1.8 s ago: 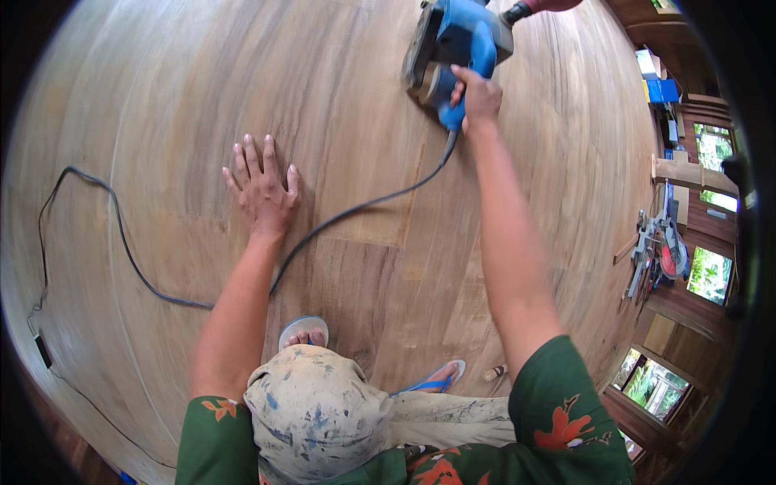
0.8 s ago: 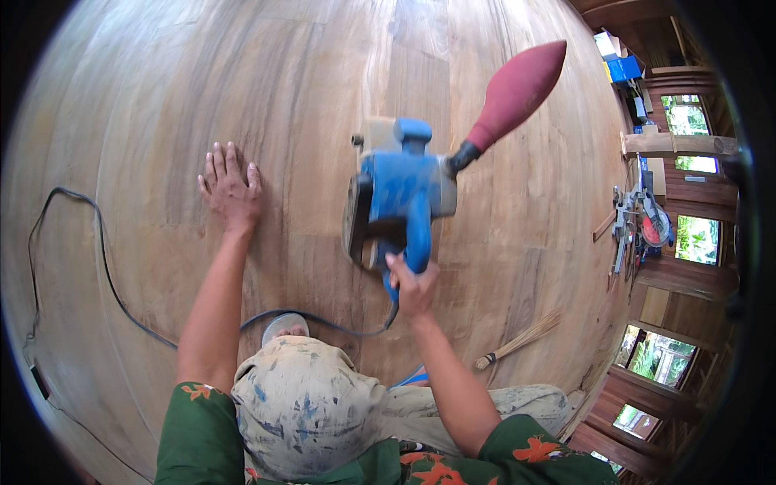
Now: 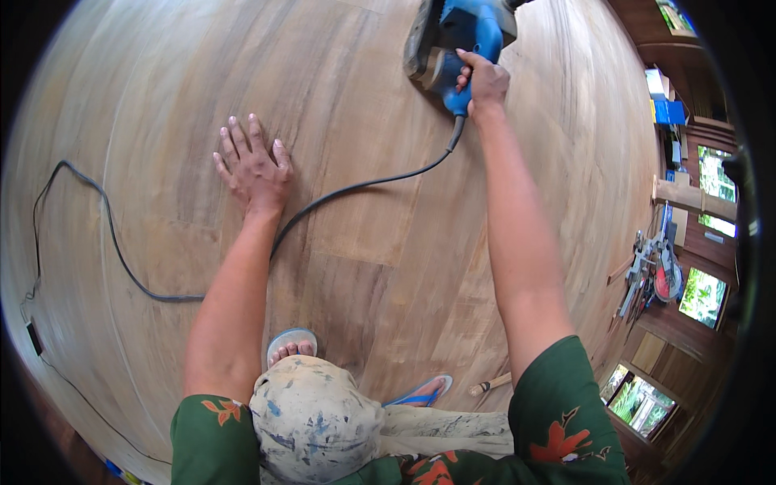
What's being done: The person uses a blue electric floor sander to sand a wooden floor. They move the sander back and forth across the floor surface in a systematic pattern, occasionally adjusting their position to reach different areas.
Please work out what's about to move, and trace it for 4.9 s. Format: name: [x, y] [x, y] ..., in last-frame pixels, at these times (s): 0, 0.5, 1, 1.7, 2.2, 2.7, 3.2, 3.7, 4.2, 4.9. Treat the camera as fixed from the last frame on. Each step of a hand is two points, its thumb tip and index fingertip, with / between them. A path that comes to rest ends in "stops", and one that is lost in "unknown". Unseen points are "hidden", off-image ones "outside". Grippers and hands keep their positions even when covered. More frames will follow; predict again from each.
blue belt sander with red dust bag: [461, 30] [484, 56] [474, 139] [430, 247] [369, 218] [335, 192] [422, 190] [481, 172] [457, 181] [482, 105]
black power cord: [289, 226] [289, 226] [289, 226] [289, 226] [289, 226] [263, 329] [287, 319] [325, 316] [276, 309] [461, 355]
left hand: [274, 143]/[249, 115] [277, 142]/[250, 114] [279, 139]/[252, 112] [280, 142]/[257, 113] [231, 254]/[222, 222] [233, 308]/[234, 300] [258, 283]/[255, 273] [282, 312]/[280, 302] [121, 285]/[109, 229] [465, 388]/[453, 304]
right hand: [459, 51]/[466, 61] [482, 81]/[484, 90] [461, 184]/[463, 200] [405, 317]/[408, 327] [341, 295]/[345, 301] [308, 263]/[321, 268] [397, 246]/[399, 253] [449, 222]/[444, 226] [421, 236]/[421, 233] [463, 148]/[462, 156]

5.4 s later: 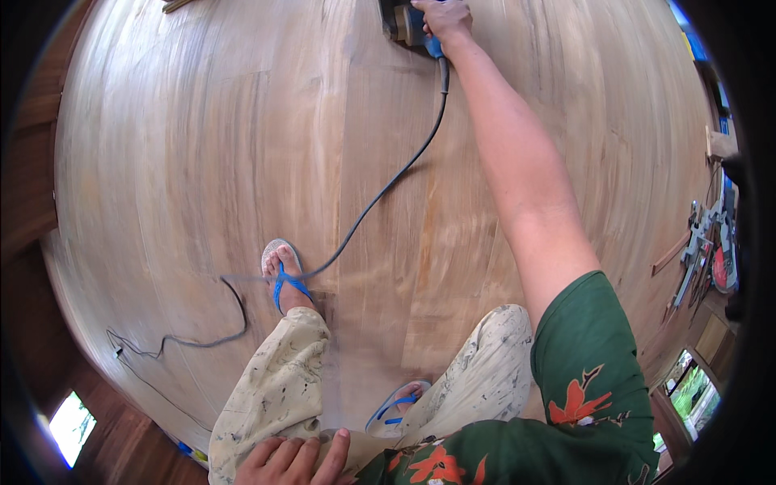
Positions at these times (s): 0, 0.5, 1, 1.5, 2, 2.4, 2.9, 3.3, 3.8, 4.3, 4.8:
blue belt sander with red dust bag: [410, 18] [433, 30] [437, 194] [425, 51] [433, 6] [451, 163] [446, 245] [440, 3] [446, 87] [445, 273] [411, 27]
black power cord: [315, 272] [315, 272] [304, 255] [301, 285] [316, 302] [276, 302] [272, 320] [286, 312] [277, 319] [279, 316] [286, 319]
left hand: [343, 479]/[339, 435] outside/[305, 472] [285, 246]/[290, 237] [271, 301]/[263, 302] [284, 325]/[279, 333] [232, 324]/[235, 329] [225, 327]/[230, 334] [249, 325]/[250, 332] [237, 333]/[239, 339] [240, 322]/[244, 328] [249, 331]/[250, 335]
right hand: [412, 4]/[422, 11] [431, 74]/[440, 88] [428, 257]/[436, 265] [432, 91]/[442, 111] [438, 26]/[449, 40] [444, 223]/[453, 233] [426, 309]/[432, 314] [442, 20]/[452, 28] [448, 132]/[455, 141] [418, 344]/[428, 346] [416, 55]/[426, 61]

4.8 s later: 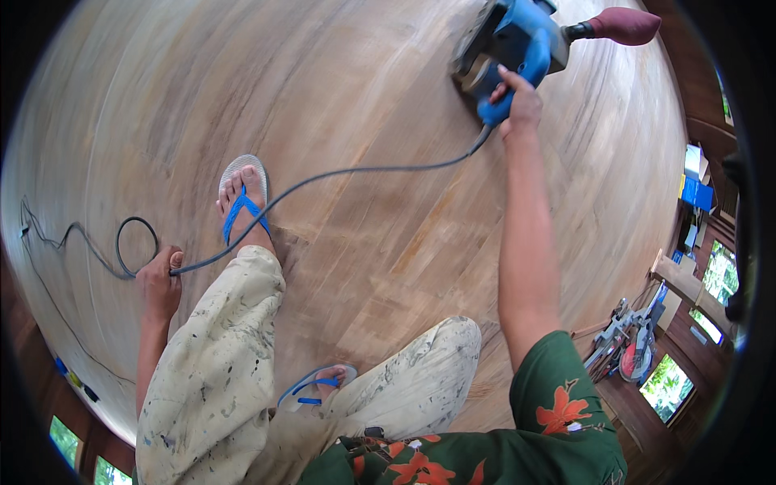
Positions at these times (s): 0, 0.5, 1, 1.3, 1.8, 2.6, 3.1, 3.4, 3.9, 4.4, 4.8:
blue belt sander with red dust bag: [513, 46] [491, 87] [392, 271] [457, 180] [519, 52] [372, 264] [459, 9] [467, 6] [411, 228] [457, 164] [529, 32]
black power cord: [224, 252] [209, 251] [209, 273] [202, 259] [235, 284] [209, 275] [211, 265] [229, 275] [214, 266] [212, 260] [244, 257]
left hand: [178, 250]/[176, 257] [161, 254]/[162, 261] [169, 273]/[170, 282] [160, 262]/[162, 268] [197, 279]/[198, 281] [170, 272]/[174, 277] [176, 276]/[177, 277] [186, 276]/[189, 276] [178, 276]/[181, 281] [173, 260]/[178, 264] [207, 256]/[205, 257]
right hand: [500, 67]/[503, 77] [470, 124]/[470, 137] [342, 334]/[349, 335] [421, 242]/[423, 255] [511, 67]/[513, 78] [331, 327]/[339, 330] [453, 18]/[458, 30] [463, 11]/[473, 23] [371, 289]/[378, 297] [433, 213]/[429, 224] [529, 34]/[535, 45]

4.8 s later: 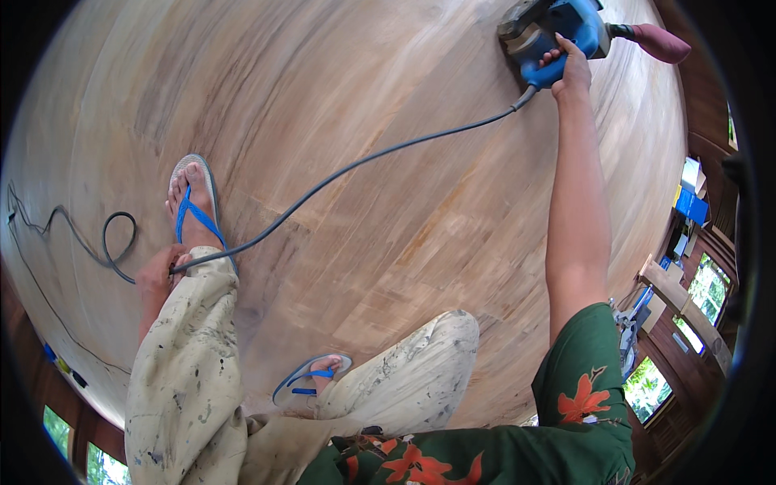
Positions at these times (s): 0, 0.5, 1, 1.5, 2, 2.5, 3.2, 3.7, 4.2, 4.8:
blue belt sander with red dust bag: [555, 30] [531, 118] [423, 245] [441, 176] [468, 165] [399, 299] [448, 277] [451, 246] [487, 201] [432, 257]
black power cord: [224, 253] [212, 213] [237, 304] outside [326, 304] [313, 343] stops
left hand: [184, 255]/[182, 255] [177, 286]/[176, 283] [163, 297]/[164, 292] [97, 263]/[101, 247] [185, 177]/[178, 160] [363, 130]/[320, 56] [361, 161]/[319, 70] [370, 161]/[329, 81] [361, 112]/[311, 54] [352, 137]/[291, 66]
right hand: [555, 32]/[559, 45] [510, 149]/[501, 162] [374, 292]/[376, 293] [400, 213]/[398, 223] [422, 195]/[422, 202] [360, 335]/[362, 333] [398, 321]/[390, 330] [407, 293]/[397, 307] [446, 242]/[436, 257] [392, 302]/[383, 316]

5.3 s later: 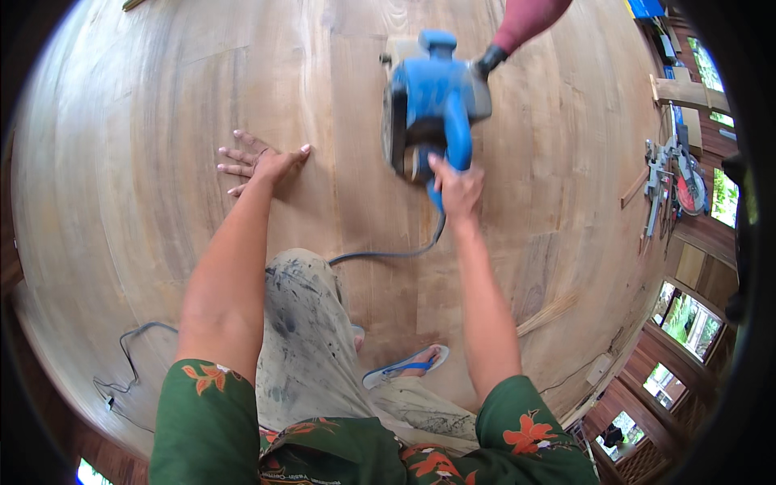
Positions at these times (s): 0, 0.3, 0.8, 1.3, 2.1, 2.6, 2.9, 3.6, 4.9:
blue belt sander with red dust bag: [434, 101] [432, 259] [417, 125] [412, 156] [387, 53] [430, 225] [442, 199] [436, 1] outside
left hand: [309, 151]/[235, 137] [297, 152]/[222, 139] [296, 146]/[223, 134] [294, 150]/[222, 137] [293, 143]/[223, 134] [290, 151]/[223, 139] [290, 157]/[223, 141] unknown
right hand: [433, 160]/[440, 178] [424, 315]/[428, 326] [413, 184]/[418, 207] [411, 223]/[419, 238] [381, 108]/[388, 119] [425, 282]/[428, 291] [435, 252]/[438, 265] [432, 35]/[437, 49] outside

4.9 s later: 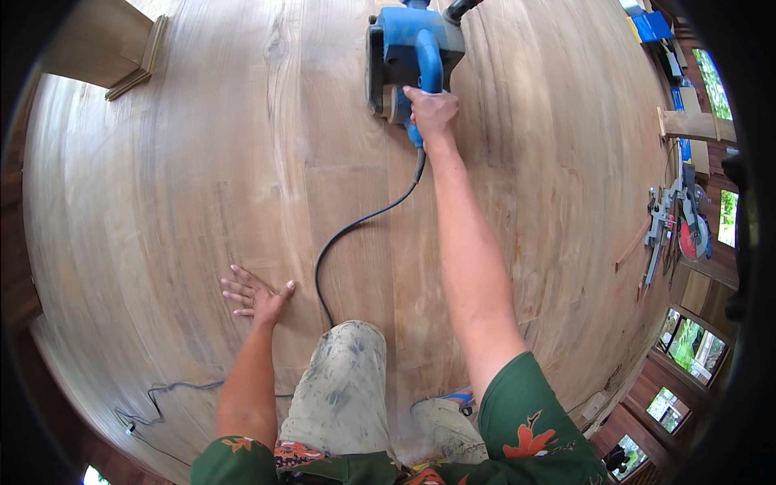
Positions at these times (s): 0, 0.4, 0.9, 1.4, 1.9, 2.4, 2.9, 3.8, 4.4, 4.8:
blue belt sander with red dust bag: [413, 51] [417, 145] [416, 156] [389, 33] [430, 181] [419, 87] [393, 37] [412, 75] [414, 70] [443, 218]
black power cord: [330, 242] [330, 242] [330, 242] [236, 206] [284, 223] [281, 229] [278, 229] [272, 231] [270, 238] [273, 238]
left hand: [294, 285]/[231, 268] [293, 278]/[232, 262] [315, 346]/[298, 316] [189, 245]/[179, 242] [235, 219]/[215, 215] [246, 216]/[219, 211] unknown
right hand: [407, 88]/[413, 100] [409, 202]/[416, 213] [411, 213]/[416, 232] [390, 60]/[399, 72] [425, 243]/[432, 259] [416, 145]/[423, 157] [395, 80]/[402, 91] [411, 128]/[418, 142] [414, 125]/[417, 134] [433, 283]/[438, 293]

